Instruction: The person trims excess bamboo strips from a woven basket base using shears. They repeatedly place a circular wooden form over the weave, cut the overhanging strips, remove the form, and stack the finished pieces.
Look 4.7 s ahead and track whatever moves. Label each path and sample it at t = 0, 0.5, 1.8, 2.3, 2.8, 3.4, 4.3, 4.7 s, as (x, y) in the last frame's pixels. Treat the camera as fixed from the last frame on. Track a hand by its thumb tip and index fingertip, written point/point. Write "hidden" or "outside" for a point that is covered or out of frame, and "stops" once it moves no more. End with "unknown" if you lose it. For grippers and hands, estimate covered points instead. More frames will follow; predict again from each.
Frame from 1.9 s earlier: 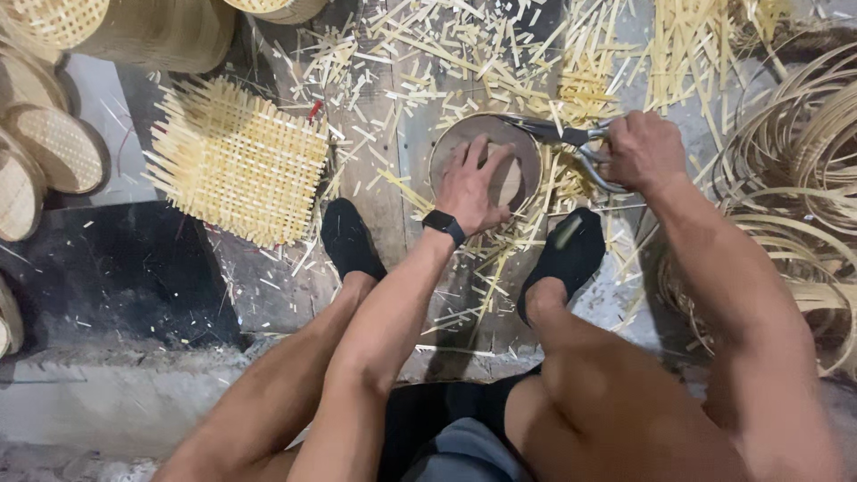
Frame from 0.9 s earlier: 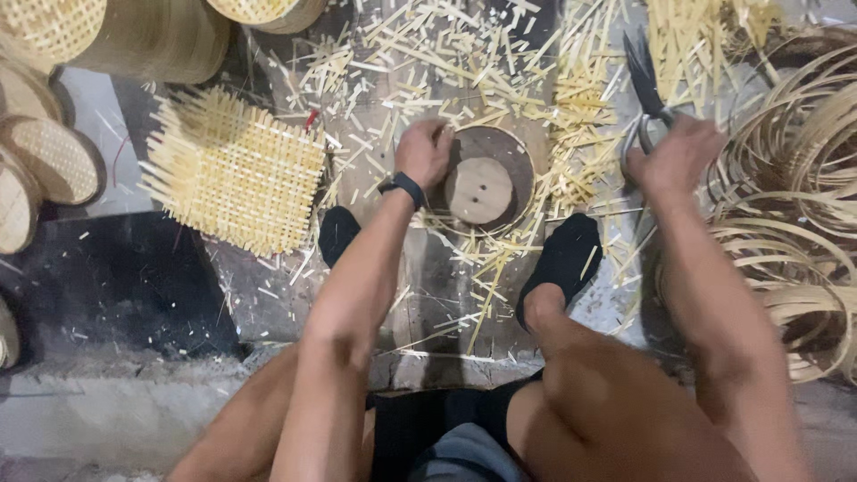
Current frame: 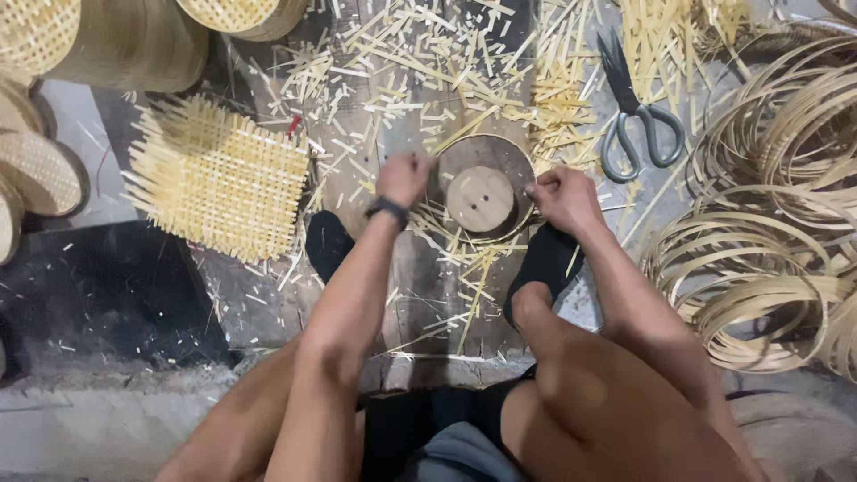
round wooden form with knob: (482, 187) (483, 191) (481, 170) (515, 173) (596, 146) (627, 150) stops
round woven bamboo basket: (482, 189) (482, 193) (480, 173) (497, 166) (459, 156) (444, 138) outside outside
left hand: (433, 161)/(427, 167) (434, 188)/(428, 195) (464, 217)/(462, 213) (489, 198)/(476, 163) (409, 125)/(410, 126) (465, 198)/(471, 174) (261, 26)/(263, 1) (265, 21)/outside
right hand: (531, 186)/(541, 185) (531, 188)/(539, 192) (534, 192)/(527, 201) (503, 198)/(529, 154) (604, 161)/(632, 122) (596, 162)/(652, 117) (598, 164)/(659, 114) (599, 159)/(658, 109)

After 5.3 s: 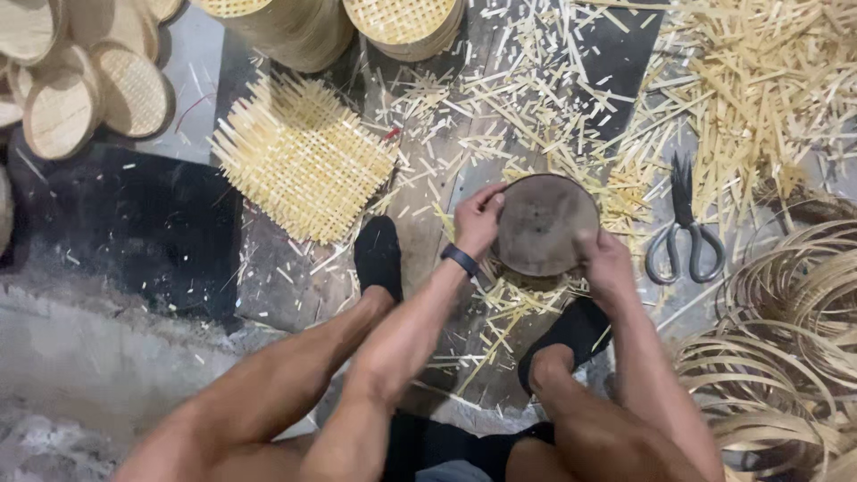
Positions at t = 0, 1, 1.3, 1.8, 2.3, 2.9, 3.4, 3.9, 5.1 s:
round wooden form with knob: (545, 225) (521, 220) (521, 220) hidden hidden hidden hidden hidden hidden
woven bamboo basket base: (307, 157) (302, 152) (319, 136) (527, 229) (519, 230) (518, 231) (514, 224) (518, 219) (550, 242)
left hand: (501, 198)/(505, 185) (359, 174)/(352, 166) (337, 151)/(336, 154) (502, 295)/(518, 280) (471, 229)/(461, 219) (472, 230)/(457, 216) (467, 225)/(453, 213) (478, 217)/(441, 182) (519, 213)/(533, 266)
right hand: (589, 229)/(575, 225) (558, 251)/(550, 265) (563, 251)/(554, 264) (577, 250)/(581, 249) (569, 252)/(577, 247) (569, 251)/(577, 247) (587, 248)/(606, 240) outside (519, 282)/(528, 282)

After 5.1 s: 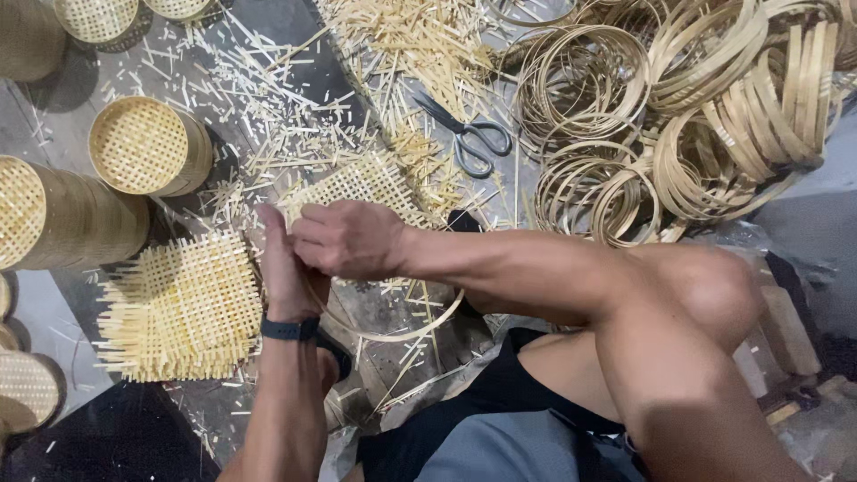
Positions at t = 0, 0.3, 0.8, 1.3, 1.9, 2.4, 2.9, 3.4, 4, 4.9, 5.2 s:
woven bamboo basket base: (355, 191) (355, 191) (355, 191) (355, 191) (355, 191) (355, 191) (355, 191) (357, 202) (357, 215) (358, 219) (358, 224)
thin bamboo hoop: (384, 278) (294, 186) (345, 234) (348, 215) (364, 219) (368, 223) (365, 222) (373, 214) (370, 222) stops
left hand: (258, 207)/(308, 233) (218, 215)/(251, 222) (273, 201)/(274, 230) (281, 222)/(288, 225) (324, 240)/(315, 237) (328, 244)/(318, 239) (326, 245)/(318, 243) (339, 192)/(334, 185) (341, 190)/(340, 188) (330, 231)/(331, 238) (329, 233)/(336, 239)
right hand: (298, 247)/(311, 244) (348, 135)/(342, 146) (358, 161)/(393, 176) (388, 183)/(395, 178) (398, 191)/(400, 186) (402, 195)/(404, 190) (399, 195)/(401, 188) (368, 278)/(346, 237) (355, 186)/(351, 179) (318, 209)/(336, 201) (321, 206)/(336, 199)

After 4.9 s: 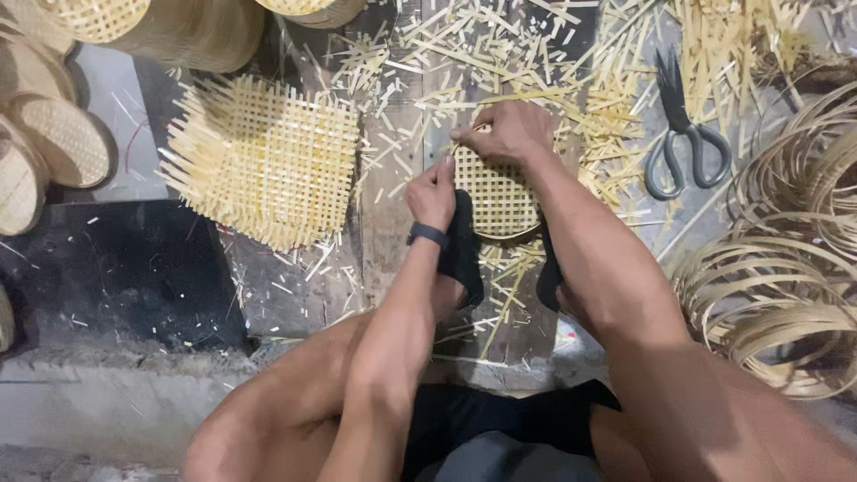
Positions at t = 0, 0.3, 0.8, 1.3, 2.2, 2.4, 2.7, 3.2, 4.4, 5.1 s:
large metal shears: (679, 123) (679, 123) (679, 123) (679, 123) (675, 122) (671, 123) (655, 164) (596, 150) (595, 145) (599, 155)
round wooden form with knob: hidden hidden hidden (514, 196) (534, 176) (532, 168) (527, 162) (523, 162) (521, 173) (522, 176)
woven bamboo basket base: (497, 181) (493, 180) (548, 130) (500, 202) (534, 179) (532, 171) (527, 165) (523, 165) (521, 176) (522, 179)
left hand: (449, 159)/(445, 163) (446, 158)/(448, 163) (506, 167)/(500, 122) (442, 219)/(448, 192) (532, 218)/(542, 159) (545, 202)/(534, 145) (556, 185)/(519, 134) (551, 191)/(521, 136) (542, 201)/(513, 140) (527, 215)/(534, 148)
right hand: (453, 137)/(475, 130) (458, 133)/(476, 127) (785, 155)/(812, 131) (499, 226)/(500, 165) (648, 153)/(682, 127) (648, 171)/(692, 146) (652, 198)/(670, 186) (605, 176)/(644, 155) (605, 171)/(640, 147) (613, 176)/(641, 160)

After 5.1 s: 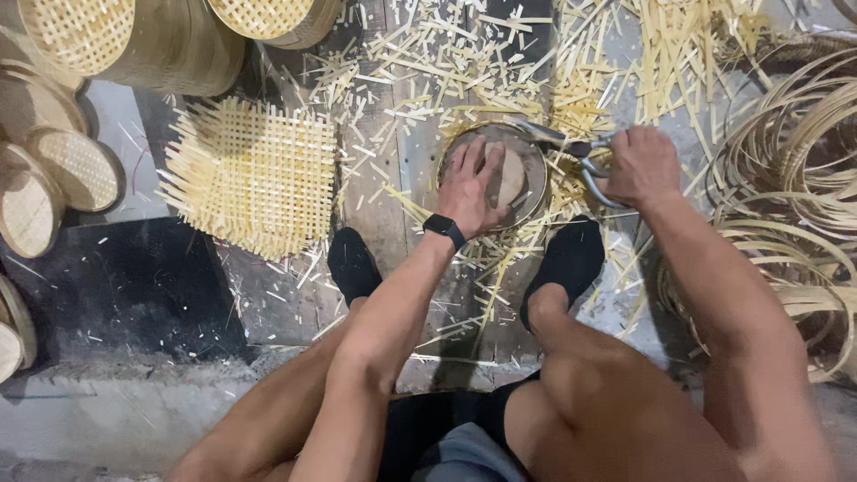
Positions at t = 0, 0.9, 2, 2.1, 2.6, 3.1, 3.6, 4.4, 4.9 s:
large metal shears: (576, 149) (570, 148) (550, 140) (552, 145) (557, 142) (550, 144) (637, 114) stops
round wooden form with knob: (493, 174) (490, 176) (490, 180) (486, 181) (488, 183) (490, 188) (496, 196) stops
woven bamboo basket base: (493, 177) (490, 179) (490, 181) (486, 182) (488, 184) (490, 190) (496, 197) stops
left hand: (502, 212)/(501, 146) (514, 210)/(488, 143) (512, 213)/(495, 151) (507, 217)/(498, 154) (501, 230)/(509, 165) (479, 237)/(520, 188) (495, 167)/(477, 146) (459, 150)/(453, 156) (451, 194)/(449, 201)
right hand: (591, 169)/(618, 151) (582, 163)/(612, 145) (574, 160)/(598, 137) (584, 160)/(606, 145) (580, 160)/(605, 148) (583, 145)/(601, 140) (619, 158)/(643, 139) (541, 195)/(555, 191) (549, 199)/(553, 199)

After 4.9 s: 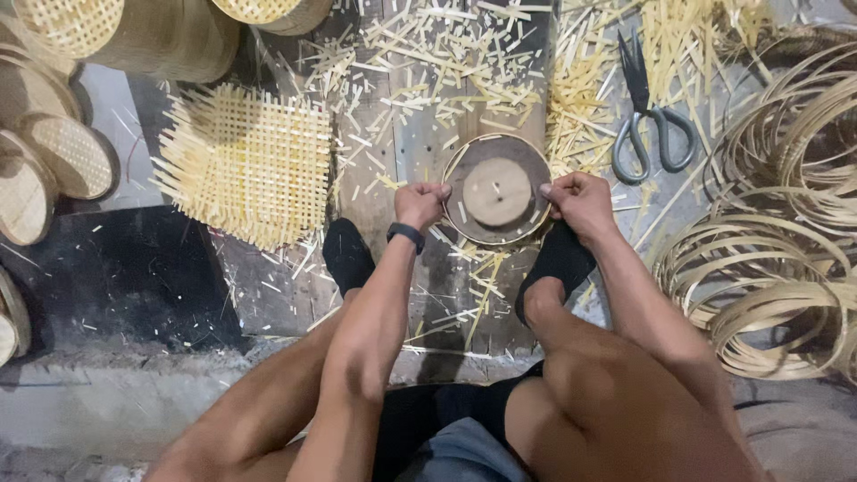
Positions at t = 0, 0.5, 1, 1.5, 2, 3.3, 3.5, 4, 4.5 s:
round wooden form with knob: (497, 189) (491, 155) (522, 165) (587, 165) (595, 175) (497, 141) (475, 133) stops
woven bamboo basket base: (497, 190) (491, 156) (505, 153) (462, 155) (460, 127) outside stops
square woven bamboo mat: (246, 165) (246, 165) (246, 165) (246, 165) (246, 165) (246, 165) (246, 165) (228, 153) (221, 157)
left hand: (447, 184)/(445, 191) (469, 202)/(470, 209) (486, 190)/(477, 160) (411, 125)/(417, 127) (458, 187)/(472, 167) (442, 130)/(440, 128) (417, 141)/(414, 132) (295, 162)/(279, 151) (265, 171)/(259, 164)
right hand: (545, 189)/(549, 190) (525, 188)/(525, 193) (514, 188)/(535, 174) (609, 198)/(587, 156) (619, 206)/(603, 175) (531, 146)/(509, 141) (516, 148)/(504, 158) (525, 168)/(518, 174) (532, 165)/(521, 170)

